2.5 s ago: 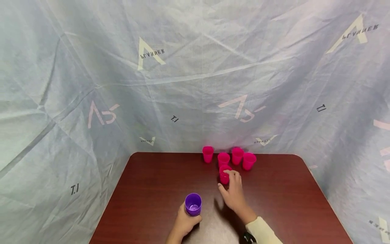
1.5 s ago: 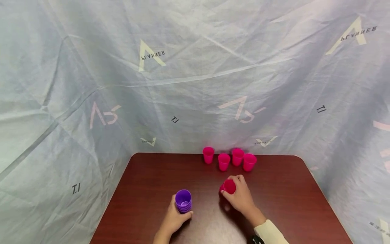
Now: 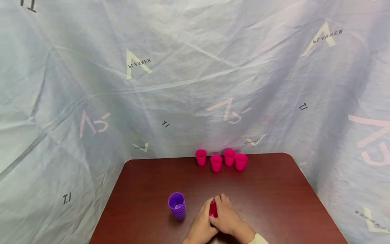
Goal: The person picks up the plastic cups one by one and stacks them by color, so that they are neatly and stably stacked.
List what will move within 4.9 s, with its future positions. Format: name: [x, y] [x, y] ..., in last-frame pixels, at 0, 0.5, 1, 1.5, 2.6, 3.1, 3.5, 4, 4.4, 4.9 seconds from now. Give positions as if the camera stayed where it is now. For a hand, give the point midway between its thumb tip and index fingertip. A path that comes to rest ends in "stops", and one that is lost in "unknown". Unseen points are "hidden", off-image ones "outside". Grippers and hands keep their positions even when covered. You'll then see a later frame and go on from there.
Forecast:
pink plastic cup: [241, 161] [241, 161] [241, 161] [238, 161] [239, 172] [223, 194] [221, 204] [216, 209] stops
right hand: [212, 211] [214, 214] [221, 200] [237, 160] [239, 171] [229, 185] [220, 197] [211, 213] stops

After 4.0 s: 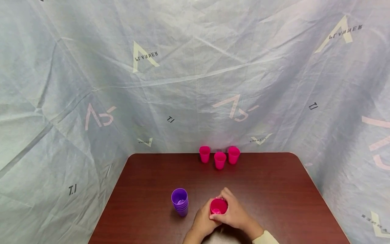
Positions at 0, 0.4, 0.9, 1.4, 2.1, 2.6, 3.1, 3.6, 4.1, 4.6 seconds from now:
pink plastic cup: [220, 161] [220, 161] [220, 161] [220, 161] [220, 161] [217, 157] [218, 162] [219, 175] [221, 186] [219, 194]
right hand: [214, 211] [214, 212] [213, 210] [221, 177] [216, 160] [215, 159] [218, 160] [223, 168] [225, 177] [221, 185]

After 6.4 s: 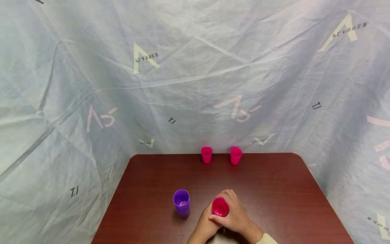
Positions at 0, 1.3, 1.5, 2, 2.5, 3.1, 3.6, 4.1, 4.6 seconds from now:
pink plastic cup: [236, 155] [236, 155] [236, 155] [234, 154] [234, 156] [233, 161] [233, 165] [230, 173] [223, 185]
right hand: [213, 207] [230, 167] [231, 162] [232, 156] [234, 156] [234, 159] [232, 164] [228, 171] [219, 182]

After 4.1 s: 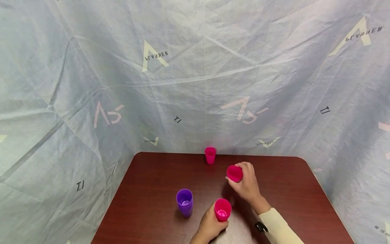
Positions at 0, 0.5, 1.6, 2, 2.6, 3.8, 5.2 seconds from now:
pink plastic cup: [222, 209] [223, 210] [220, 218] hidden hidden hidden hidden
pink plastic cup: [235, 174] [228, 186] [224, 204] [224, 207] stops
right hand: [232, 173] [224, 183] [220, 200] [219, 206] [218, 208] [221, 196] [209, 158]

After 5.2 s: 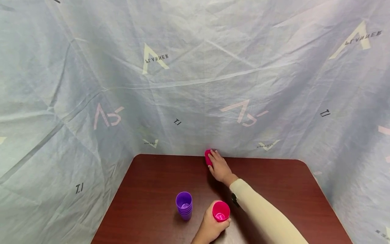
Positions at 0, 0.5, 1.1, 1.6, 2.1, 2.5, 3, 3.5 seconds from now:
pink plastic cup: [208, 157] [207, 157] [210, 157] [212, 153] [212, 161] [218, 182] [223, 195] [222, 204]
right hand: [209, 160] [207, 155] [211, 156] [213, 152] [213, 156] [217, 171] [220, 187] [218, 201]

